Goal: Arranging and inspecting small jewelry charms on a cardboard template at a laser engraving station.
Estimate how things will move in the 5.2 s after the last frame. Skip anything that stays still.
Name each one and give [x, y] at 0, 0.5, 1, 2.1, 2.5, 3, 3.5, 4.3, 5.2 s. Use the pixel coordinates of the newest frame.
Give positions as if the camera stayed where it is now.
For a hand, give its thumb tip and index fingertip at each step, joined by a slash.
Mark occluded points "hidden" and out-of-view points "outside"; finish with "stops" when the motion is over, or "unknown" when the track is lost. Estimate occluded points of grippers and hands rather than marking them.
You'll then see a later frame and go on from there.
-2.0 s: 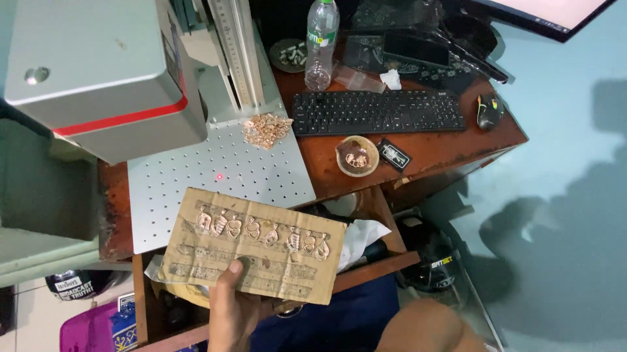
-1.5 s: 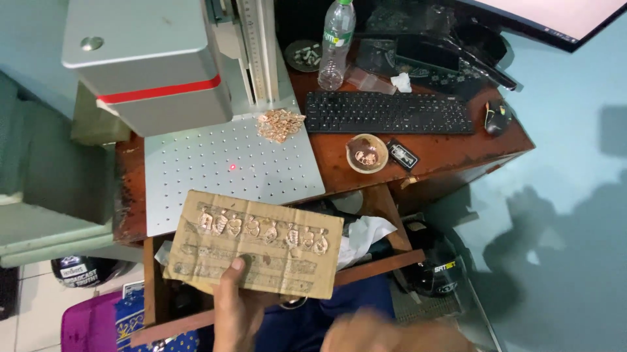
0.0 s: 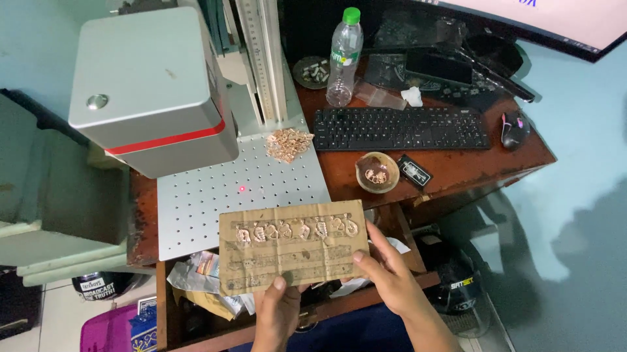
brown cardboard template with a row of charms: [294, 246] [278, 250] [276, 255] [276, 256] [274, 255] [274, 257] [273, 256] [270, 257] [225, 269]
left hand: [283, 280]/[289, 287] [265, 285]/[273, 295] [262, 292]/[269, 296] [261, 289]/[270, 308] [259, 290]/[266, 306] [260, 291]/[267, 301] [259, 291]/[268, 295] [257, 293]/[265, 298] [220, 310]/[223, 313]
right hand: [357, 254]/[360, 217] [389, 178]/[388, 162] [376, 170]/[373, 169] [384, 172]/[379, 173] [383, 197]/[367, 171] [386, 199]/[374, 187] [380, 182]/[372, 179] [375, 180]/[373, 180] [311, 209]/[309, 203]

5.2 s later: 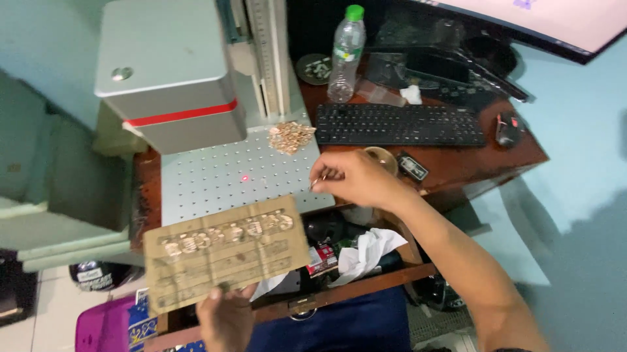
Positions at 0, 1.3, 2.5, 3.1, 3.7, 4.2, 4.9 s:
brown cardboard template with a row of charms: [227, 254] [260, 254] [261, 252] [264, 251] [281, 252] [289, 256] [291, 254]
rose-gold double-heart charm: hidden hidden [329, 255] [334, 261] [253, 284] [245, 286] [255, 282]
left hand: [221, 294]/[224, 296] [253, 293]/[263, 297] [252, 290]/[262, 293] [255, 289]/[268, 287] [272, 286]/[270, 260] [279, 291]/[257, 255] [285, 289]/[268, 255]
right hand: [314, 193]/[312, 187] [320, 255]/[303, 249] [340, 251]/[326, 248] [337, 264]/[330, 257] [256, 274]/[248, 277] [257, 284]/[256, 278] [265, 281]/[268, 275]

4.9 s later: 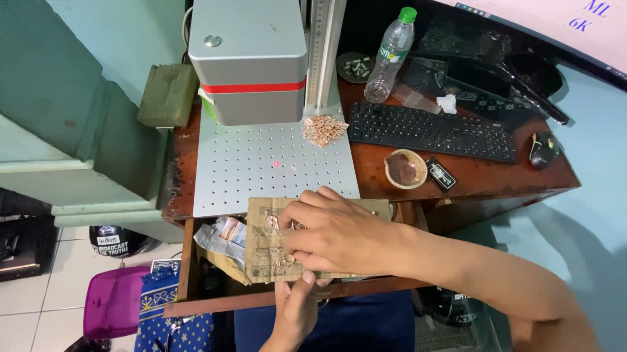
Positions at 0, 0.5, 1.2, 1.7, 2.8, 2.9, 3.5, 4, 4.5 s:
brown cardboard template with a row of charms: [318, 240] [321, 238] [323, 238] [322, 238] [295, 242] [290, 242] stops
rose-gold double-heart charm: [288, 258] [284, 261] [286, 253] [285, 253] [256, 261] [251, 262] stops
rose-gold ribbed wing charm: hidden hidden [359, 259] [358, 260] [336, 255] [332, 256] [337, 252] [341, 251] [342, 253]
rose-gold oblong openwork charm: hidden hidden [338, 260] [337, 260] [311, 254] [306, 254] [306, 256] stops
left hand: [310, 271]/[295, 238] [312, 270]/[305, 243] [314, 270]/[319, 262] [313, 270]/[318, 255] [286, 275]/[287, 300] [281, 277]/[286, 295] [280, 280]/[286, 291] [281, 282]/[287, 300] [282, 283]/[290, 300]
right hand: [298, 258]/[301, 253] [294, 246]/[295, 247] [293, 242]/[286, 245] [294, 246]/[292, 244] [350, 244]/[342, 240] [350, 247]/[344, 243] [347, 247]/[341, 247] [349, 242]/[343, 241] [348, 245]/[348, 245]

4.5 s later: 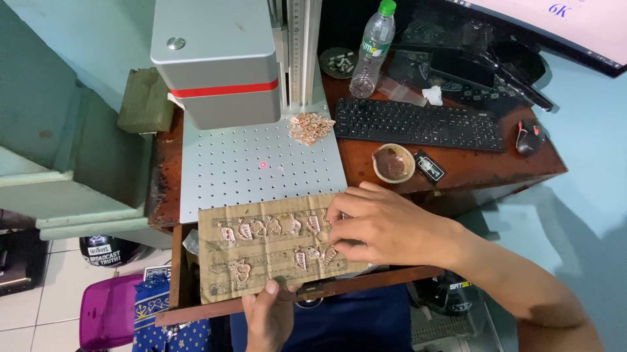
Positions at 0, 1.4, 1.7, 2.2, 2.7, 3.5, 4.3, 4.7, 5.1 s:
brown cardboard template with a row of charms: [282, 247] [311, 240] [313, 242] [316, 242] [317, 243] [317, 242] [320, 243] [319, 242] [311, 242]
rose-gold double-heart charm: [242, 271] [275, 260] [276, 261] [278, 263] [277, 264] [277, 263] [282, 261] [279, 261] [273, 262]
rose-gold ribbed wing charm: [330, 254] [282, 270] [285, 274] [285, 269] [286, 270] [288, 268] [294, 266] [292, 265] [287, 265]
rose-gold oblong openwork charm: [301, 259] hidden hidden [334, 265] [334, 267] [334, 267] [336, 265] [334, 266] [328, 261]
small rose-gold heart charm: [315, 253] hidden hidden hidden hidden hidden [349, 263] [344, 260] [340, 257]
left hand: [275, 286]/[283, 303] [301, 275]/[281, 234] [305, 277]/[296, 242] [307, 280]/[293, 268] [306, 279]/[300, 264] [307, 278]/[305, 251] [310, 277]/[300, 243] [308, 277]/[303, 252] [301, 279]/[289, 301]
right hand: [335, 246]/[336, 245] [290, 268]/[293, 264] [292, 269]/[290, 265] [297, 237]/[286, 251] [295, 240]/[288, 255] [293, 252]/[292, 252] [309, 241]/[301, 253] [322, 260]/[300, 254] [321, 246]/[314, 248]

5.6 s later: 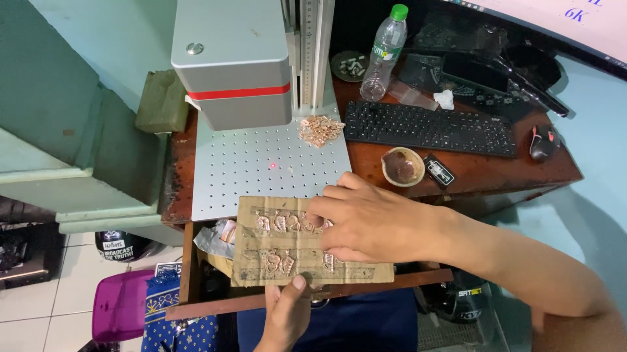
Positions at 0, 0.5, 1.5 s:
rose-gold oblong openwork charm: [329, 261] [318, 268] [309, 266]
left hand: [303, 279]/[288, 301] [308, 278]/[296, 286] [306, 277]/[300, 262]
right hand: [332, 255]/[336, 250] [319, 261]/[325, 251] [314, 245]/[327, 252]

